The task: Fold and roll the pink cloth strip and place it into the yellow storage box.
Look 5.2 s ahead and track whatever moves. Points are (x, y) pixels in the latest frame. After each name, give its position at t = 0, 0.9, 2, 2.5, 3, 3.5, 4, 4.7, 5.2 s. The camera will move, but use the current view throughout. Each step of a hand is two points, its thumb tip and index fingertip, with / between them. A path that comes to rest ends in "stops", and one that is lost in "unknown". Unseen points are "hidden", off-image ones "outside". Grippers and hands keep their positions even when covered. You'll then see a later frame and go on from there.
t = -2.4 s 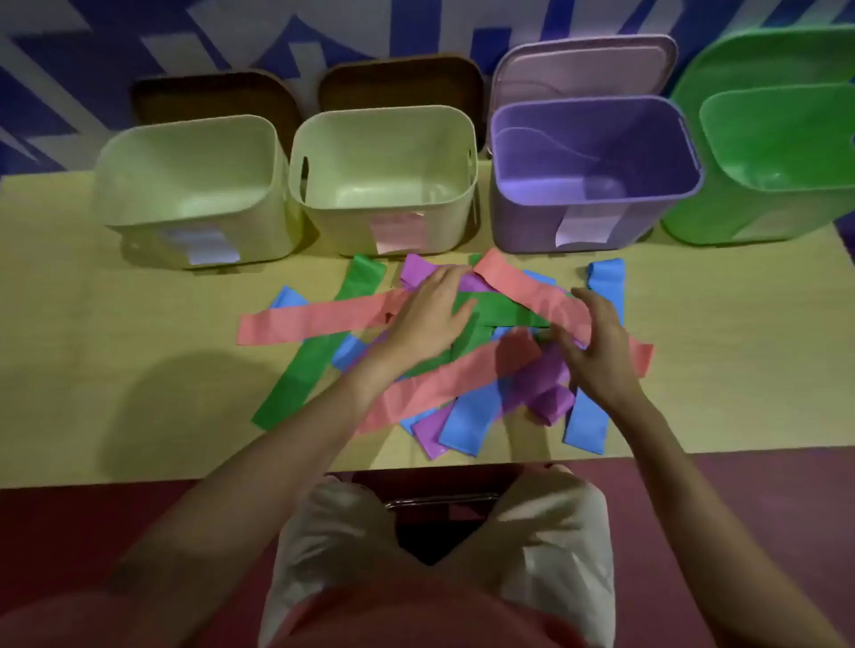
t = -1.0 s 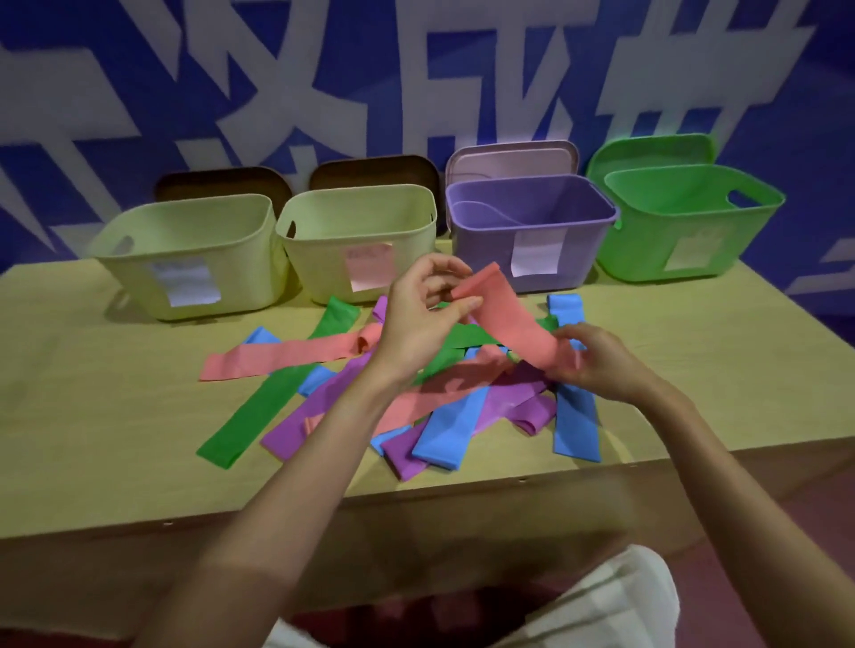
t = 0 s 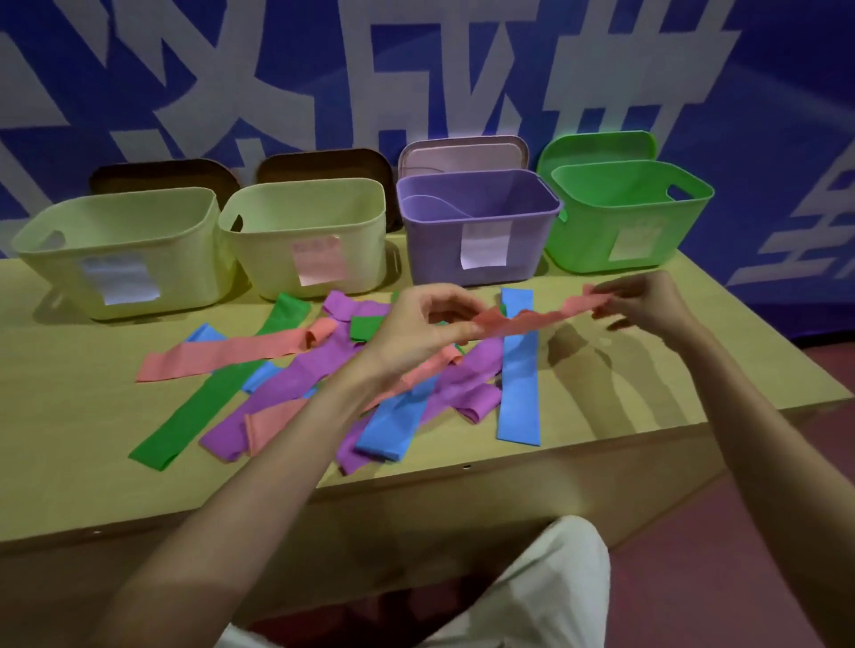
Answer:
pink cloth strip: (541, 318) (592, 346) (592, 346) (592, 344) (593, 342) (595, 338) (588, 358) (462, 451) (379, 449)
left hand: (481, 334)/(486, 315) (575, 412)/(589, 410) (559, 419)/(560, 411) (563, 422)/(569, 387) (566, 415)/(574, 378) (570, 395)/(565, 389) (557, 386)/(558, 389) (431, 352)/(440, 361) (352, 377)/(362, 376)
right hand: (606, 306)/(594, 295) (629, 370)/(615, 354) (590, 428)/(591, 413) (577, 433)/(591, 401) (579, 428)/(587, 401) (591, 419)/(589, 387) (589, 396)/(591, 385) (475, 360)/(482, 368) (376, 384)/(379, 357)

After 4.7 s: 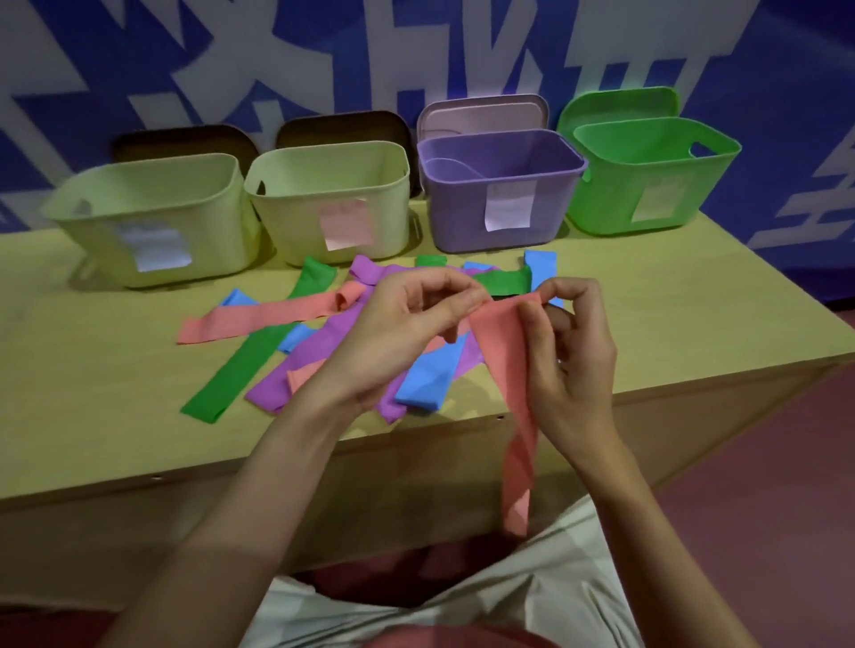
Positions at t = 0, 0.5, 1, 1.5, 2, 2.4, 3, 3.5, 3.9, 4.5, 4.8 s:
pink cloth strip: (514, 387) (430, 391) (415, 381) (399, 381) (402, 382) (393, 378) (399, 368) (397, 369) (396, 369) (401, 371) (393, 366)
left hand: (481, 297)/(490, 304) (400, 325)/(410, 324) (389, 329)/(403, 341) (370, 317)/(387, 335) (371, 323)/(370, 353) (350, 308)/(357, 338) (359, 307)/(364, 341) (357, 307)/(365, 334) (362, 310)/(364, 341) (363, 309)/(365, 341) (358, 305)/(357, 339)
right hand: (524, 303)/(535, 307) (426, 330)/(429, 303) (414, 328)/(425, 334) (397, 333)/(391, 313) (399, 332)/(397, 329) (391, 334)/(385, 304) (395, 318)/(389, 307) (387, 327)/(382, 304) (385, 321)/(390, 319) (389, 325)/(385, 318) (388, 325)/(385, 314)

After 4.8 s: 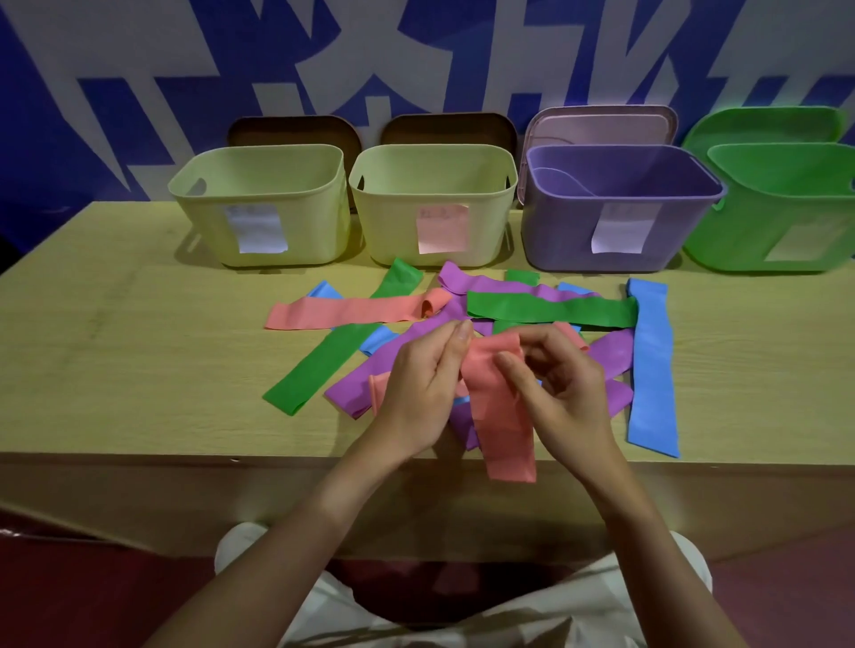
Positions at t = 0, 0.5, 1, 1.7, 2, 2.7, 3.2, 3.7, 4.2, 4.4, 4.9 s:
pink cloth strip: (498, 399) (506, 398) (505, 398) (503, 377) (511, 380) (506, 372) (504, 382) (505, 377) (501, 376) (500, 380) (506, 384)
left hand: (466, 326)/(463, 364) (475, 325)/(470, 368) (475, 323)/(468, 365) (473, 319)/(474, 363) (483, 308)/(472, 366) (476, 316)/(483, 363) (477, 322)/(475, 362) (472, 303)/(475, 362) (465, 307)/(465, 369) (462, 308)/(471, 360) (472, 324)/(469, 377)
right hand: (496, 353)/(498, 342) (503, 349)/(505, 342) (503, 354)/(501, 325) (505, 347)/(507, 307) (505, 344)/(512, 337) (508, 340)/(507, 317) (504, 347)/(501, 328) (507, 348)/(510, 346) (500, 355)/(508, 316) (499, 351)/(506, 325) (501, 357)/(505, 349)

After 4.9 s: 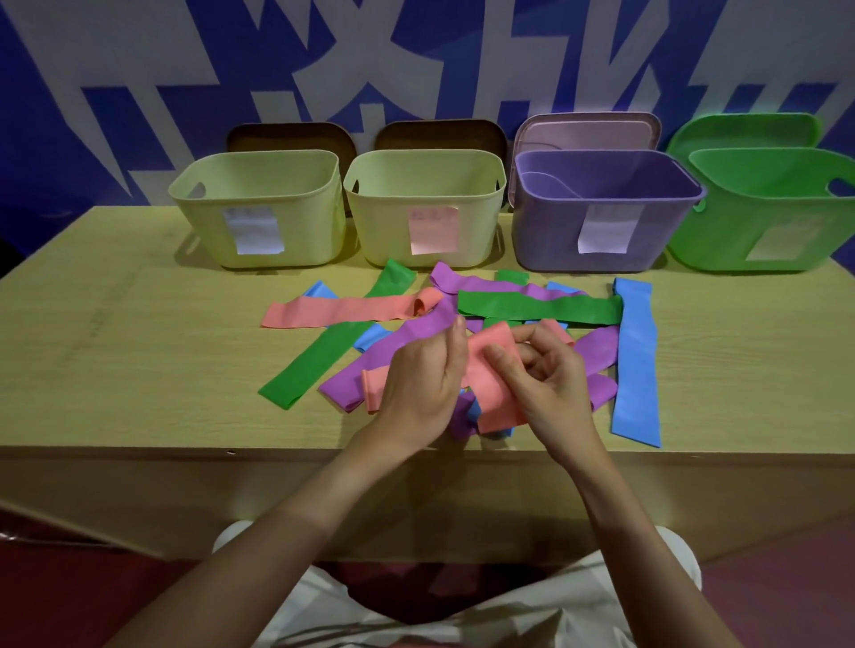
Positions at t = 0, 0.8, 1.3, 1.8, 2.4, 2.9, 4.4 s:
pink cloth strip: (490, 373) (490, 377) (476, 380) (468, 373) (469, 375) (464, 365) (459, 368)
left hand: (458, 316)/(454, 366) (465, 328)/(465, 369) (448, 323)/(456, 369) (434, 325)/(450, 367) (442, 339)/(450, 380) (441, 326)/(441, 379) (433, 333)/(424, 384)
right hand: (485, 347)/(489, 340) (482, 353)/(482, 349) (476, 364)/(476, 343) (468, 351)/(470, 323) (472, 359)/(468, 340) (470, 358)/(472, 332) (463, 369)/(463, 353)

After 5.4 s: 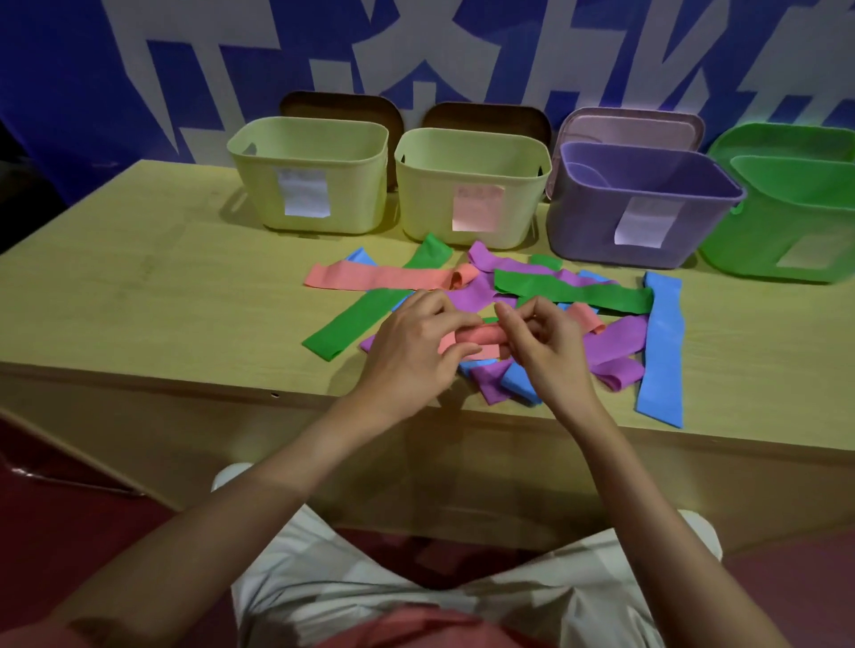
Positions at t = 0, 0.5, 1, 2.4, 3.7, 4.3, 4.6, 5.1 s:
pink cloth strip: (481, 335) (469, 188) (508, 163) hidden hidden hidden hidden hidden
pink cloth strip: (478, 351) (478, 351) (478, 351) (478, 351) (496, 343) (446, 329) (387, 341) (294, 337)
left hand: (473, 341)/(476, 315) (468, 196)/(458, 177) (506, 170)/(498, 171) (505, 129)/(507, 133) (416, 343)/(405, 343) (334, 333)/(323, 321) (262, 340)/(254, 336) (205, 299)/(205, 287)
right hand: (498, 307)/(507, 330) (546, 218)/(546, 208) (547, 162)/(546, 150) (581, 174)/(584, 169) (584, 305)/(598, 335) (537, 315)/(559, 290) (485, 328)/(486, 312) (391, 349)/(378, 345)

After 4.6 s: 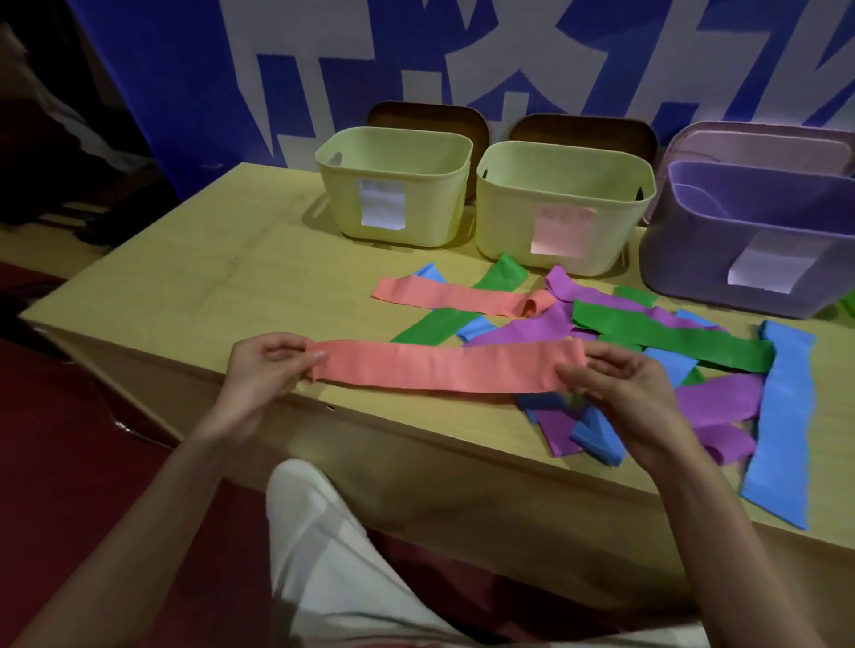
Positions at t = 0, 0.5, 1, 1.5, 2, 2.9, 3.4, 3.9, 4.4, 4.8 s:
pink cloth strip: (448, 367) (352, 351) (342, 301) (343, 318) (330, 317) stops
left hand: (324, 353)/(317, 349) (278, 305)/(279, 294) (321, 240)/(322, 241) (336, 287)/(341, 277) (308, 396)/(313, 388) (317, 392)/(323, 398) (325, 387)/(322, 382) (320, 387)/(325, 388) (327, 375)/(325, 371) (329, 382)/(329, 383)
right hand: (558, 372)/(562, 353) (451, 382)/(439, 378) (370, 362)/(356, 352) (363, 379)/(347, 357) (345, 393)/(340, 370) (353, 390)/(353, 390) (353, 389)/(357, 387) (352, 386)/(359, 390) (351, 379)/(359, 383) (354, 387)/(360, 386)

